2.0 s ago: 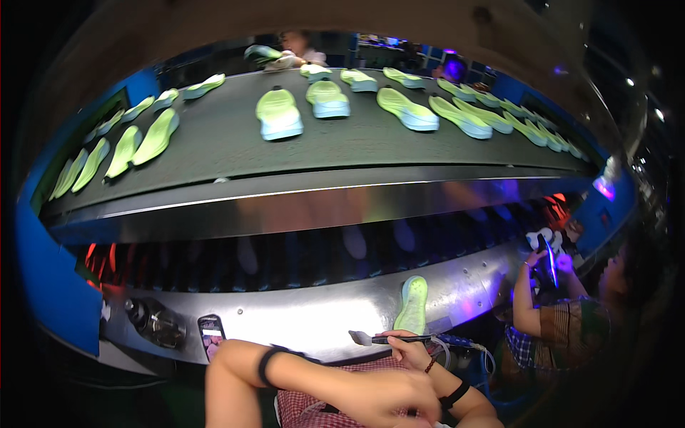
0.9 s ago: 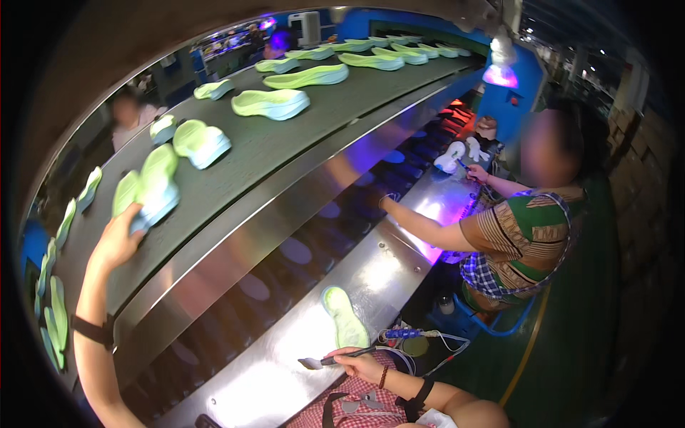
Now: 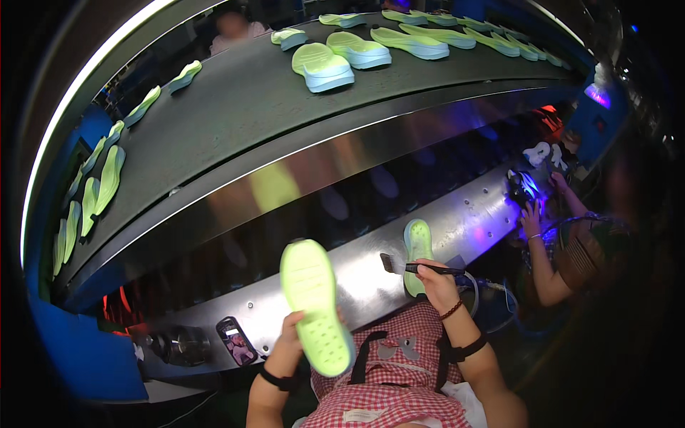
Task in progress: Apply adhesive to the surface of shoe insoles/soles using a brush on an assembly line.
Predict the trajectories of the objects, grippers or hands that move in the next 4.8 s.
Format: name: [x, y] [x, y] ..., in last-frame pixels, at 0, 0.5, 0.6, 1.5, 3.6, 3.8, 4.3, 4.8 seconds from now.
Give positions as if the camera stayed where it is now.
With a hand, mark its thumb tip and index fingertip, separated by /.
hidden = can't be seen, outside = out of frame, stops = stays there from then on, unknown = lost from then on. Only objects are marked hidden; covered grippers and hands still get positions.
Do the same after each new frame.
black adhesive brush: [420, 267] [384, 274] [380, 271] [379, 316] [409, 316] [422, 313] [420, 315] [428, 315]
green and blue shoe sole: [316, 306] [366, 309] [368, 306] [341, 295] [378, 297] [370, 293] [354, 284] [333, 282]
left hand: [292, 309]/[331, 298] [325, 294]/[371, 284] [328, 293]/[368, 283] [296, 288]/[341, 269] [337, 295]/[362, 295] [320, 293]/[347, 291] [293, 291]/[322, 286] [269, 273]/[308, 263]
right hand: [420, 270]/[417, 262] [380, 278]/[376, 269] [373, 278]/[371, 268] [379, 324]/[372, 313] [414, 326]/[397, 320] [419, 324]/[405, 320] [418, 318]/[405, 313] [419, 328]/[409, 316]

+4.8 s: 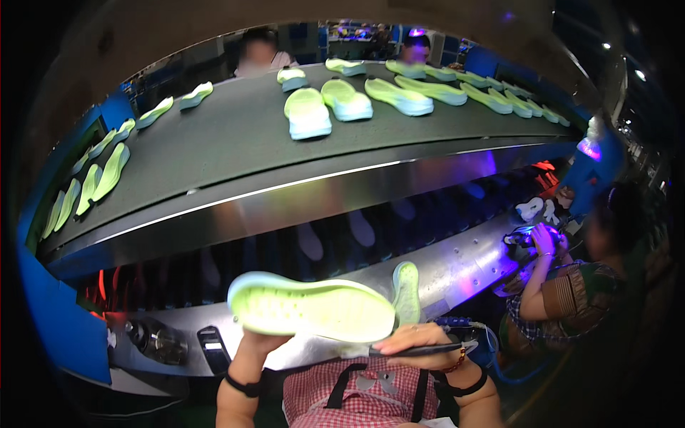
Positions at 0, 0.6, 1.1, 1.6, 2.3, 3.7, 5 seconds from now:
black adhesive brush: [398, 350] [346, 338] [351, 366] [369, 356] [361, 337] [399, 343] [375, 302]
green and blue shoe sole: [311, 308] [316, 316] [306, 308] [290, 293] [305, 267] [361, 322] [355, 307]
left hand: [251, 289]/[290, 287] [274, 304]/[320, 291] [264, 302]/[313, 283] [245, 292]/[293, 266] [269, 308]/[313, 280] [334, 314]/[348, 318] [340, 311]/[357, 307]
right hand: [389, 361]/[380, 348] [347, 342]/[342, 333] [346, 359]/[338, 349] [368, 359]/[358, 349] [366, 342]/[357, 331] [402, 349]/[382, 354] [370, 307]/[375, 289]

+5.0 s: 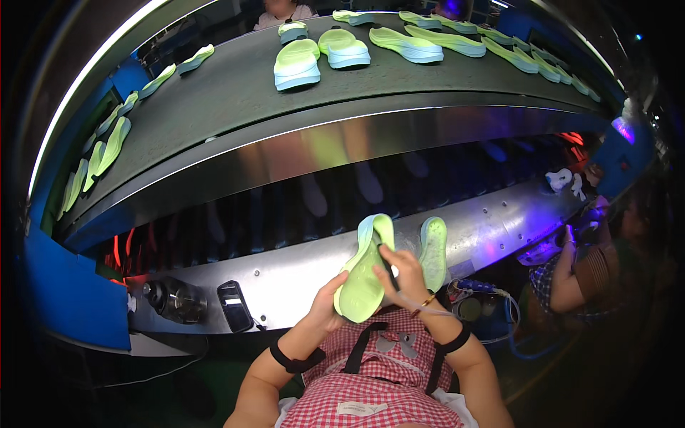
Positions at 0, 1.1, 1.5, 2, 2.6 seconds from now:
black adhesive brush: [386, 264] [404, 278] [436, 268] [437, 263] [429, 270]
green and blue shoe sole: [364, 270] [361, 259] [354, 255] [133, 125] [133, 125]
left hand: [348, 274]/[368, 269] [326, 264]/[354, 258] [317, 263]/[340, 259] [145, 151]/[168, 131] [307, 81]/[291, 76]
right hand: [381, 269]/[387, 249] [423, 283]/[407, 272] [459, 287]/[445, 268] [470, 269]/[450, 257] [452, 270]/[435, 262]

